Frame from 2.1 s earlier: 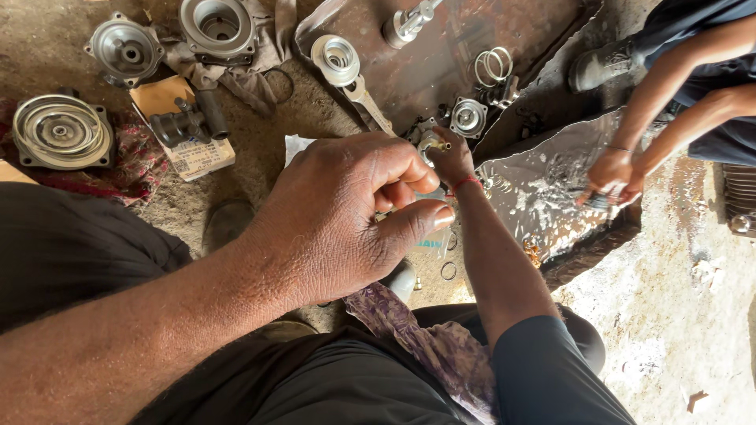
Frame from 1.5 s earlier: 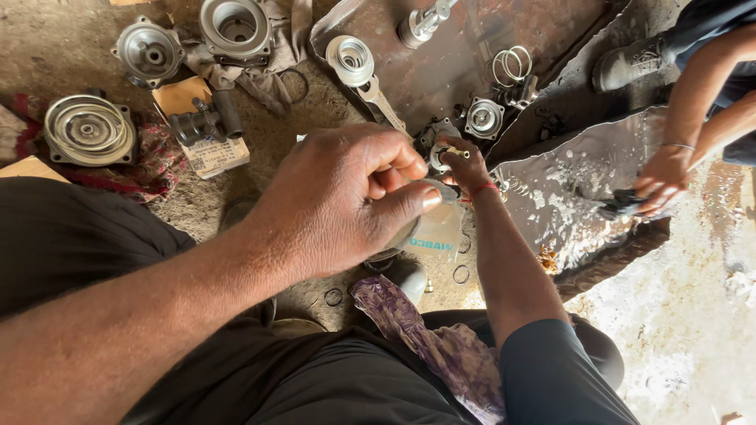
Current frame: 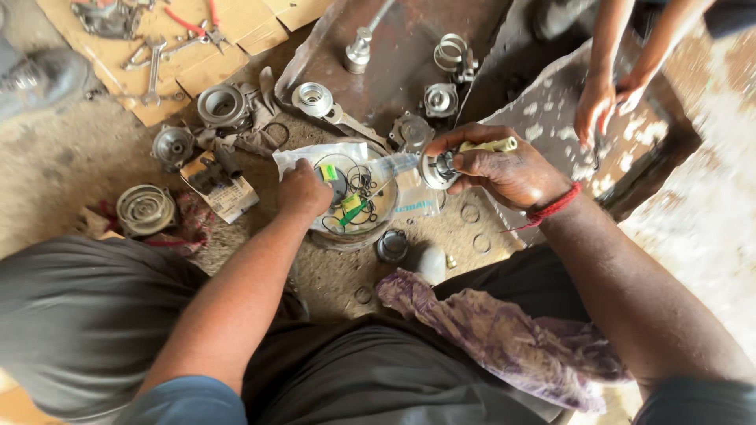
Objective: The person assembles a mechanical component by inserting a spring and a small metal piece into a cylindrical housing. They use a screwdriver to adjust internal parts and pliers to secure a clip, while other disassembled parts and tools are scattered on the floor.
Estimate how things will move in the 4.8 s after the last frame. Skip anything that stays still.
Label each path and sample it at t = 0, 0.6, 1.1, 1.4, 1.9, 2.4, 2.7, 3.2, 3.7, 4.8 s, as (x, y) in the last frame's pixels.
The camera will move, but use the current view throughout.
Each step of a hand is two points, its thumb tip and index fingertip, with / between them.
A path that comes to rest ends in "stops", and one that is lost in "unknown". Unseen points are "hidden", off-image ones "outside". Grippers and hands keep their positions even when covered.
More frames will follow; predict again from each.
brass valve stem with black spring: (482, 149) (497, 168) (427, 197) (411, 194) (330, 196) (320, 184) (314, 186) (318, 182) (317, 185) (301, 175)
round silver valve piston: (437, 169) (456, 184) (401, 216) (385, 216) (318, 215) (323, 208) (325, 204) (330, 197) (330, 197) (304, 192)
clear plastic bag with O-rings and green labels: (331, 177) (328, 169) (338, 172) (341, 168) (351, 165) (352, 151) stops
left hand: (327, 185)/(305, 169) (299, 233)/(320, 197) (331, 186)/(325, 171) (340, 179)/(330, 165) (334, 167)/(340, 159) (309, 192)/(320, 177) (316, 194)/(317, 181) (322, 189)/(322, 172) (316, 195)/(314, 175) (309, 184)/(303, 169)
right hand: (456, 160)/(433, 147) (468, 184)/(445, 169) (407, 216)/(391, 202) (389, 206)/(380, 203) (315, 209)/(307, 207) (314, 197)/(328, 197) (314, 211)/(319, 182) (337, 186)/(328, 170) (338, 182)/(330, 169) (323, 194)/(321, 182)

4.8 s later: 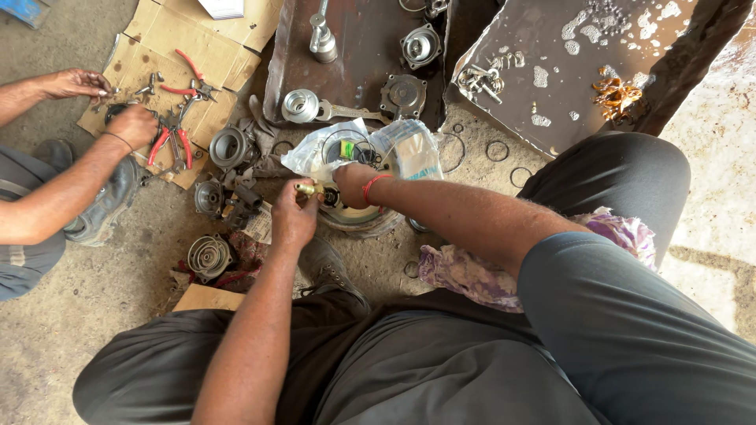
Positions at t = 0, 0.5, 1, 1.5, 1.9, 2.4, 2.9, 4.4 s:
brass valve stem with black spring: (311, 190) (312, 191) (312, 191) (248, 180) (163, 219) (167, 226) (171, 229) (171, 231)
round silver valve piston: (331, 198) (333, 197) (335, 197) (344, 199) (340, 207) (346, 208) (346, 208) (352, 207)
left hand: (320, 195)/(311, 184) (325, 196)/(315, 184) (323, 198)/(313, 186) (264, 190)/(247, 172) (184, 223)/(157, 206) (187, 227)/(163, 213) (191, 232)/(168, 217) (191, 233)/(167, 220)
right hand: (347, 194)/(343, 183) (341, 209)/(343, 198) (349, 194)/(342, 177) (351, 190)/(352, 188) (352, 205)/(344, 198) (352, 209)/(353, 202) (352, 205)/(352, 199) (359, 206)/(356, 199)

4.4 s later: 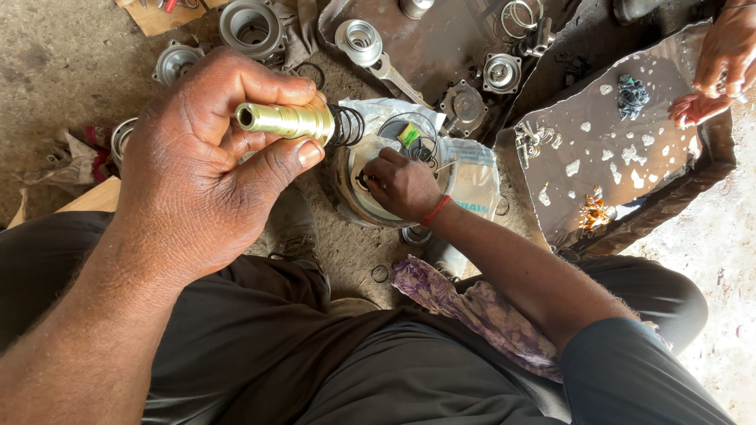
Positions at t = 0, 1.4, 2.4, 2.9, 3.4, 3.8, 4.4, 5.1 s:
brass valve stem with black spring: (293, 122) (326, 144) (317, 146) (330, 151) (334, 151) (333, 158) (332, 162) (325, 161)
round silver valve piston: (366, 181) (348, 162) stops
left hand: (321, 143)/(301, 103) (342, 160)/(335, 140) (330, 162)/(326, 141) (342, 168)/(341, 143) (345, 168)/(346, 144) (342, 170)/(345, 144) (341, 173)/(345, 149) (338, 169)/(343, 143)
right hand: (369, 182)/(370, 173) (447, 89)/(450, 81) (467, 71)/(472, 67) (520, 83)/(515, 79) (535, 46)/(537, 52) (565, 57)/(559, 66) (535, 59)/(529, 65) (546, 47)/(544, 50)

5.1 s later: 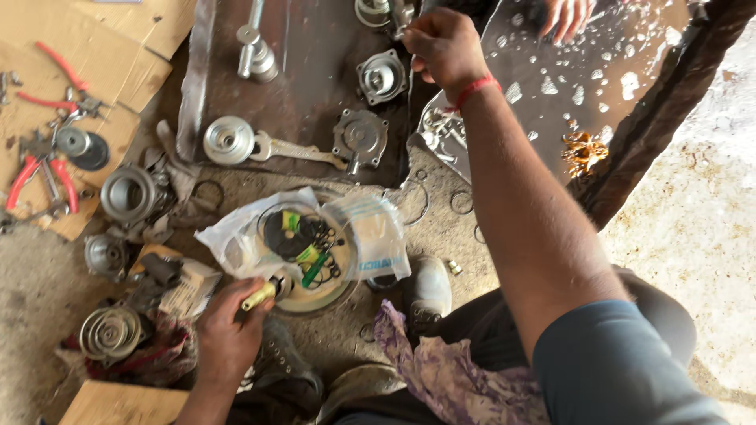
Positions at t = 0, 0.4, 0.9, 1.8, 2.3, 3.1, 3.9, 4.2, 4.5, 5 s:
brass valve stem with black spring: (260, 295) (245, 300) (252, 296) (264, 278) (271, 273) (271, 273) (263, 272) (264, 271) (260, 278) (265, 274)
left hand: (269, 300)/(257, 281) (257, 304)/(246, 286) (266, 301)/(252, 280) (277, 296)/(244, 270) (251, 299)/(228, 275) (244, 284)/(239, 275) (268, 281)/(253, 269) (266, 281)/(250, 263) (271, 288)/(252, 265) (272, 282)/(258, 270)
right hand: (408, 36)/(411, 36) (538, 9)/(535, 15) (483, 103)/(481, 102) (324, 203)/(323, 187) (297, 235)/(293, 235) (236, 268)/(238, 267) (259, 258)/(256, 256) (268, 253)/(260, 249) (284, 256)/(267, 248) (271, 265)/(258, 262)

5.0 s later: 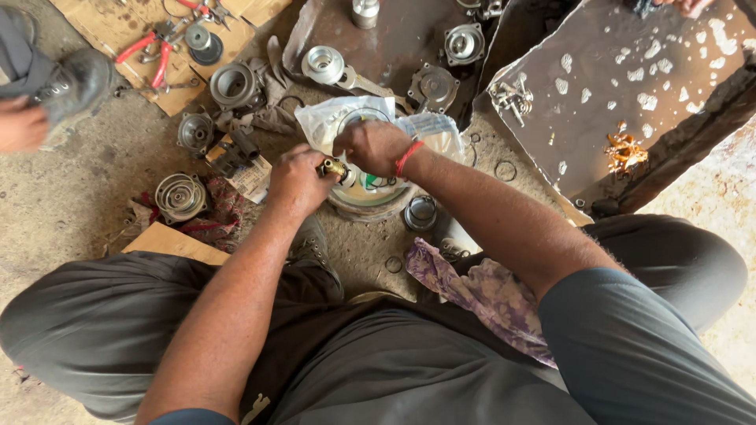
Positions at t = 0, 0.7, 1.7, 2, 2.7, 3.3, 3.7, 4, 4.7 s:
right hand: (346, 158)/(335, 153) (333, 174)/(331, 163) (335, 164)/(334, 156) (338, 162)/(334, 157) (332, 155)/(331, 145) (331, 156)/(324, 155) (331, 159)/(329, 158) (329, 162)/(328, 158) (330, 176)/(328, 164)

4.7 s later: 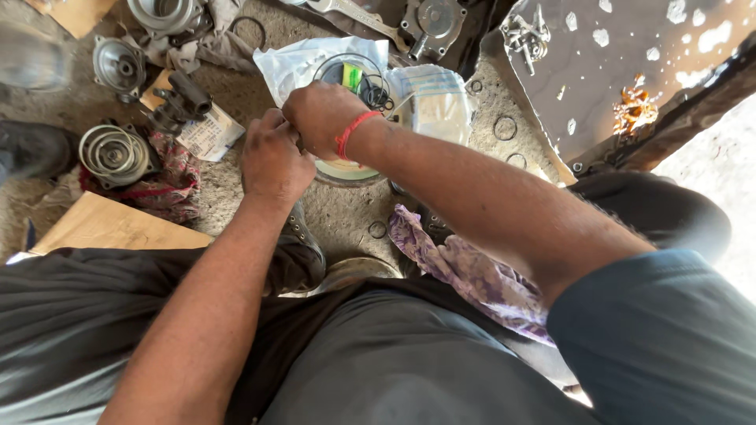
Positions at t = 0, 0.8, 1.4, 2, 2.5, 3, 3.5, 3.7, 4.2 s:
brass valve stem with black spring: (303, 140) (302, 140) (308, 137) (306, 141) (313, 140) (313, 138) (319, 142) (323, 150) (324, 149)
purple patterned rag: (472, 274) (472, 274) (472, 274) (472, 274) (472, 274) (472, 274) (472, 274) (472, 274) (401, 218)
left hand: (305, 147)/(303, 132) (317, 146)/(296, 134) (318, 145)/(301, 130) (320, 143)/(306, 134) (319, 145)/(308, 135) (320, 149)/(304, 135) (327, 154)/(312, 136) (326, 157)/(313, 139) (333, 159)/(317, 141)
right hand: (307, 143)/(303, 128) (308, 128)/(307, 116) (321, 121)/(312, 112) (315, 127)/(305, 116) (316, 127)/(310, 120) (295, 29)/(299, 34) (223, 29)/(227, 33) (280, 97)/(278, 101) (428, 215)/(425, 194)

